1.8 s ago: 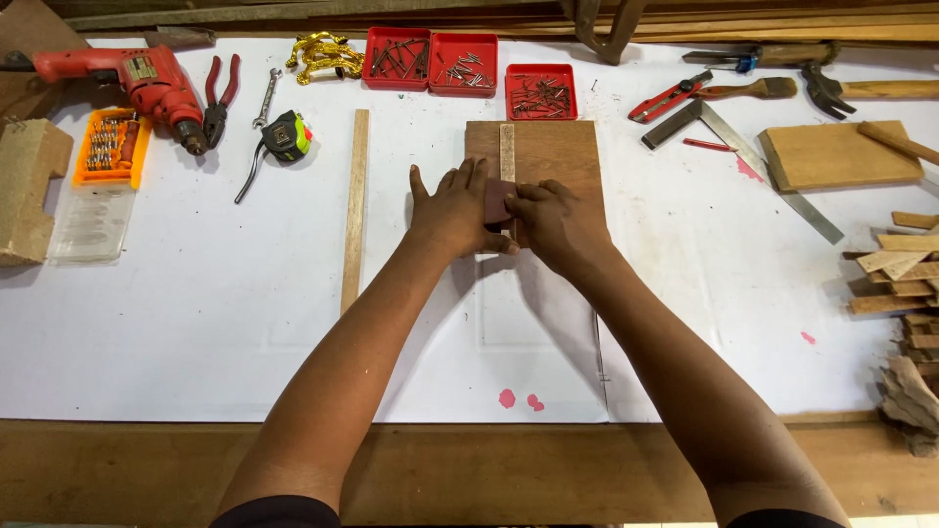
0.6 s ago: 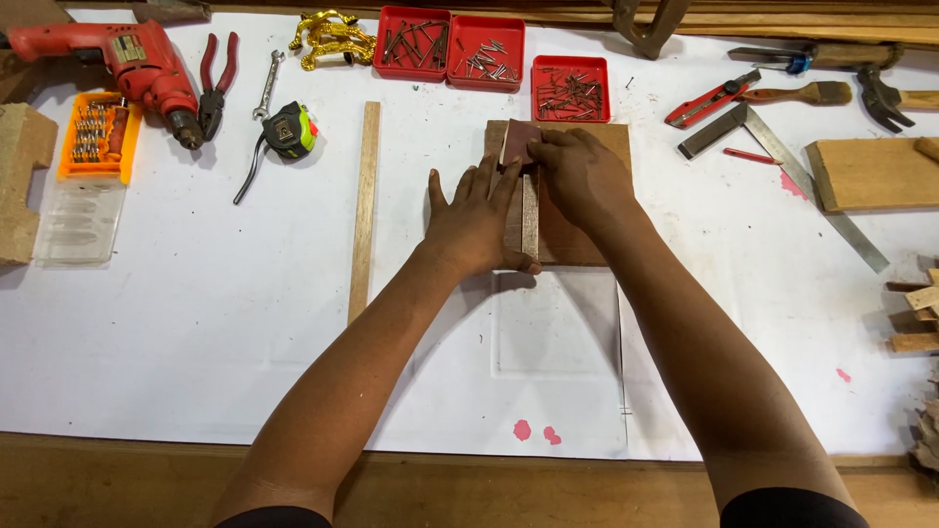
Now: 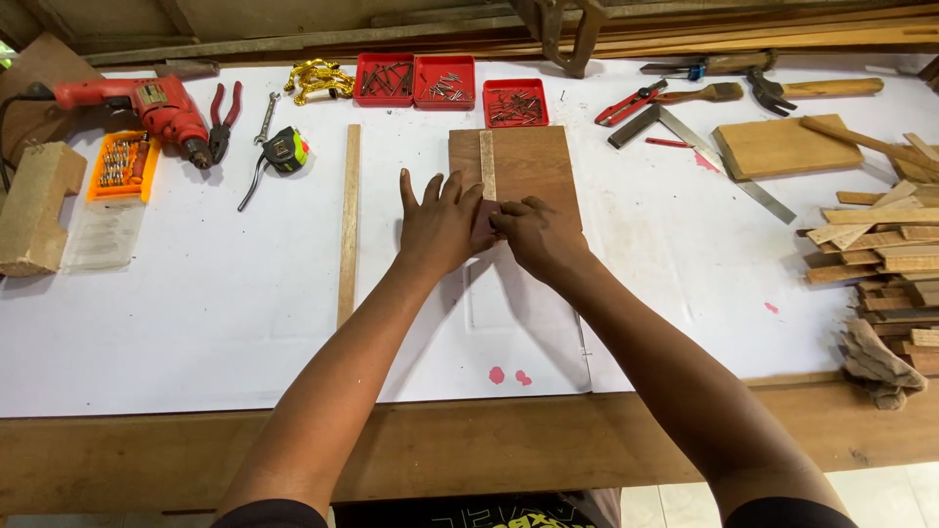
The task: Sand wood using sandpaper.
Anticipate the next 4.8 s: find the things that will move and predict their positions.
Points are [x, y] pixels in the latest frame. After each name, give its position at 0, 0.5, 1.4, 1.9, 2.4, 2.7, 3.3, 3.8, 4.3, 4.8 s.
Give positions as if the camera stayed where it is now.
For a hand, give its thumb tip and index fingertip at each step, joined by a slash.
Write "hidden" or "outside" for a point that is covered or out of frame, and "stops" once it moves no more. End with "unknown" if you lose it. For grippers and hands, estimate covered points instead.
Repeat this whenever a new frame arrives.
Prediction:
folded sandpaper: [486, 220] [514, 197] [555, 210] [539, 214] stops
short wooden strip: [489, 188] [489, 188] [499, 178] [481, 183] [502, 162] [512, 165] [499, 170] [494, 158] [519, 162] [603, 189]
left hand: [500, 246]/[476, 186] [507, 206]/[496, 175] [504, 198]/[491, 178] [486, 198]/[476, 167] [466, 178]/[476, 167] [485, 188]/[486, 166] [464, 182]/[465, 160] [454, 162]/[451, 153] [485, 159]/[478, 144] [593, 151]/[575, 133]
right hand: [513, 232]/[497, 225] [537, 192]/[537, 174] [511, 204]/[508, 182] [496, 208]/[493, 191] [505, 192]/[513, 172] [515, 183]/[520, 152] [523, 185]/[531, 169] [549, 161]/[548, 152] [570, 176]/[573, 170] [624, 227]/[625, 190]

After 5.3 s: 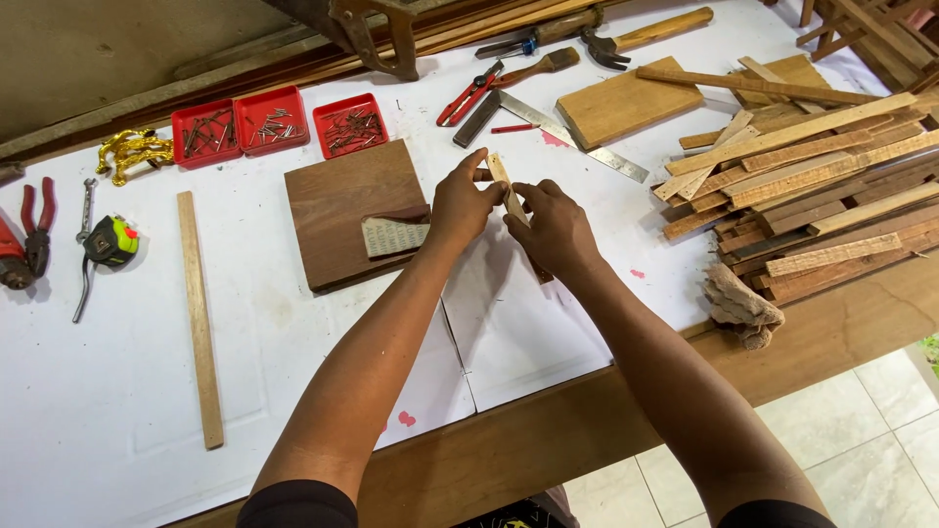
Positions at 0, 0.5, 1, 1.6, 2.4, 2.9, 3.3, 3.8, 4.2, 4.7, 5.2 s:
folded sandpaper: [396, 235] [396, 235] [396, 235] [396, 235] [396, 235] [396, 235] [396, 235] [396, 235] [378, 223] [396, 231] [345, 225]
short wooden strip: [512, 205] [524, 221] stops
long wooden strip: [198, 314] [198, 314] [198, 314] [198, 314] [183, 323] [234, 294] [308, 277] [329, 281] stops
left hand: [505, 186]/[484, 148] [520, 206]/[504, 172] [509, 205]/[494, 172] [335, 233]/[319, 203] [158, 331]/[143, 309] [212, 299]/[193, 269] [290, 283]/[277, 252] [315, 284]/[302, 256] [343, 261]/[320, 222] [375, 267]/[360, 219] [323, 258]/[304, 227]
right hand: [508, 220]/[514, 187] [523, 222]/[528, 213] [510, 222]/[515, 199] [343, 258]/[334, 221] [165, 350]/[161, 329] [213, 323]/[193, 295] [291, 309]/[277, 278] [317, 308]/[302, 276] [350, 274]/[333, 236] [376, 261]/[369, 219] [327, 262]/[316, 224]

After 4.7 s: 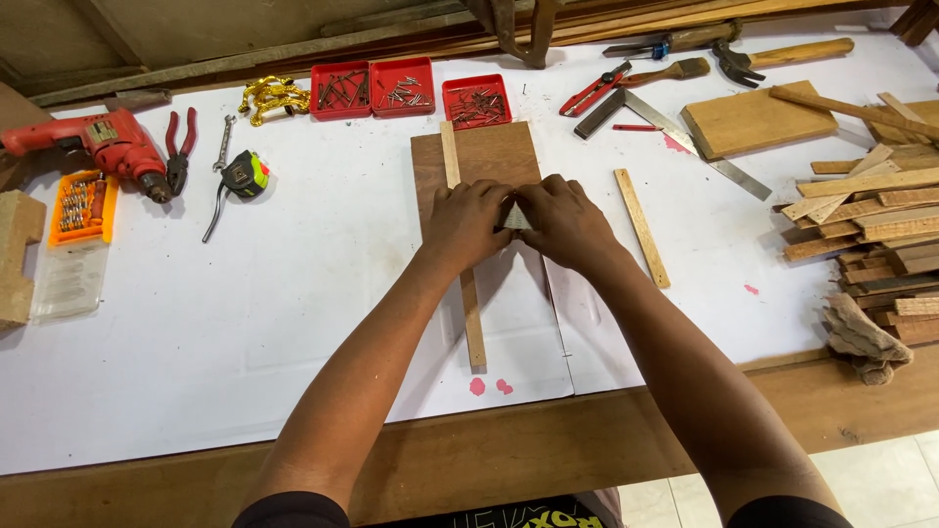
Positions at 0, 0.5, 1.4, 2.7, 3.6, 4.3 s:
folded sandpaper: [516, 214] [474, 199] [460, 198] [455, 192] [456, 200] [442, 171]
long wooden strip: [462, 243] [462, 243] [462, 243] [453, 203] [457, 214] [459, 223]
left hand: [511, 241]/[507, 194] [472, 222]/[459, 191] [464, 227]/[441, 204] [466, 242]/[441, 189] [472, 257]/[436, 166] [471, 243]/[438, 164]
right hand: [518, 235]/[518, 194] [476, 227]/[474, 189] [462, 237]/[454, 197] [464, 217]/[450, 194] [466, 216]/[456, 199] [454, 185]/[444, 170]

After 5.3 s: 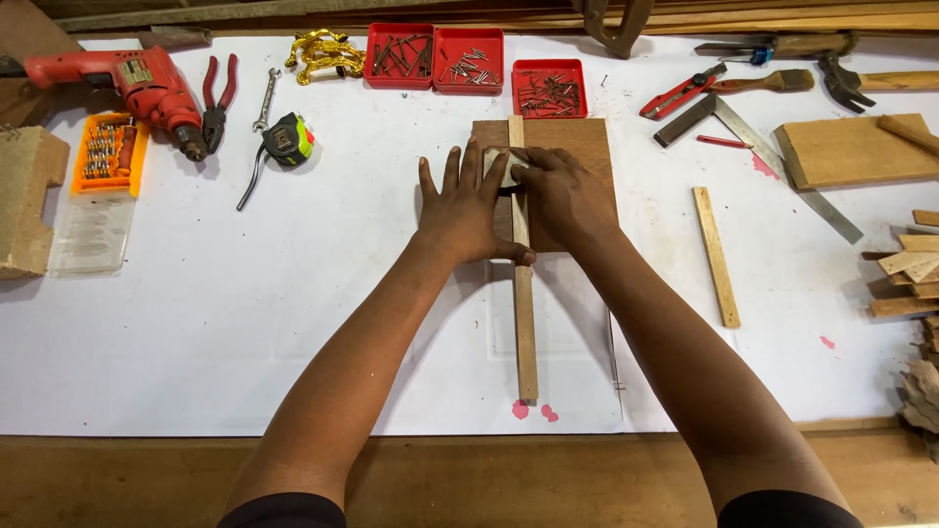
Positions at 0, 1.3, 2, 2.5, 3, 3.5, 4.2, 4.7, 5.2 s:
folded sandpaper: [502, 169] [508, 206] [501, 126] [506, 199] [506, 206] [499, 130] [507, 214] [508, 192] [498, 131]
left hand: [529, 271]/[502, 152] [529, 269]/[490, 160] [532, 272]/[501, 154] [528, 268]/[489, 157] [527, 265]/[489, 157] [530, 269]/[496, 153] [525, 259]/[482, 158] [531, 267]/[491, 159] [531, 268]/[491, 158]
right hand: [523, 191]/[517, 173] [532, 231]/[520, 208] [521, 137]/[514, 124] [526, 224]/[517, 198] [529, 229]/[519, 207] [522, 145]/[510, 130] [530, 240]/[521, 222] [531, 213]/[521, 193] [519, 142]/[511, 129]

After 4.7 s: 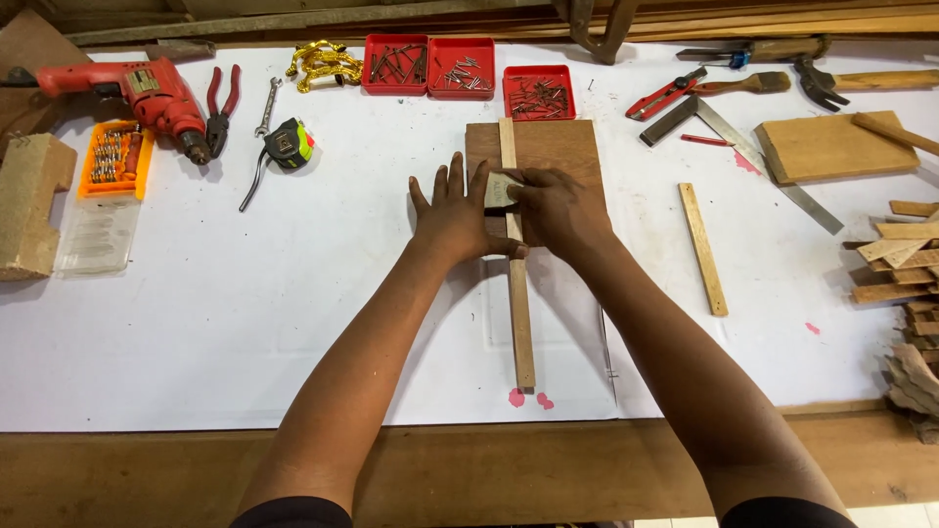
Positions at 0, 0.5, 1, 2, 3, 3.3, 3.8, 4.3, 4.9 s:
folded sandpaper: [502, 191] [492, 133] [497, 204] [493, 132] [502, 208] [499, 151] [493, 140] [503, 222] [496, 148]
right hand: [524, 211]/[514, 192] [512, 144]/[505, 131] [520, 220]/[511, 205] [513, 141]/[506, 130] [527, 230]/[516, 213] [522, 166]/[510, 153] [512, 150]/[504, 140] [530, 246]/[520, 234] [518, 161]/[506, 147]

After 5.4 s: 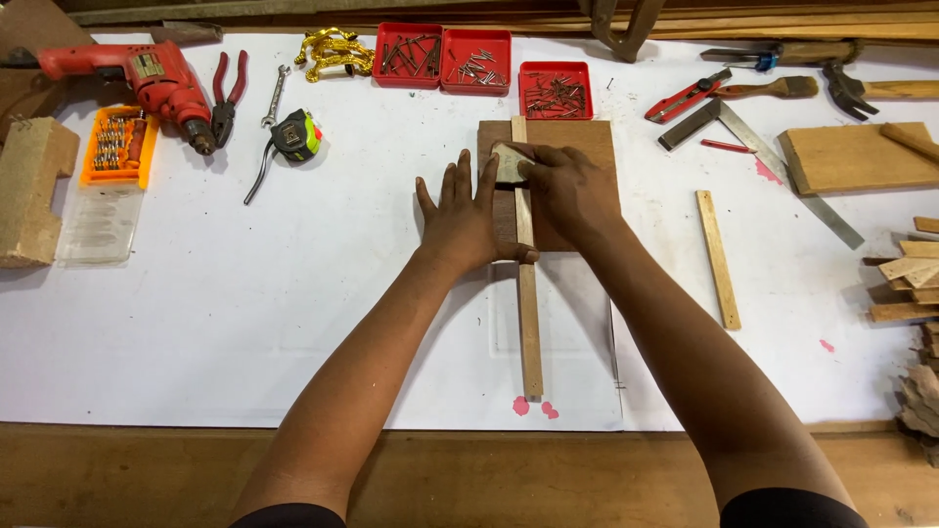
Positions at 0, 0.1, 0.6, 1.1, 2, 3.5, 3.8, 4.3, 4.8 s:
folded sandpaper: [509, 164] [511, 185] [546, 216] [528, 255] [530, 182] [526, 224] [517, 188] [519, 168] [522, 225]
long wooden strip: [525, 252] [525, 252] [525, 252] [517, 263] [529, 185] [526, 168] stops
left hand: [537, 268]/[491, 158] [536, 269]/[489, 159] [526, 229]/[501, 168] [523, 289]/[486, 239] [537, 211]/[520, 168] [535, 283]/[491, 174] [532, 286]/[495, 171] [536, 282]/[496, 168] [532, 279]/[490, 168]
right hand: [530, 182]/[522, 167] [534, 204]/[527, 191] [572, 219]/[564, 203] [554, 264]/[541, 248] [547, 206]/[540, 175] [549, 248]/[535, 220] [533, 216]/[529, 186] [531, 193]/[526, 166] [531, 257]/[530, 222]

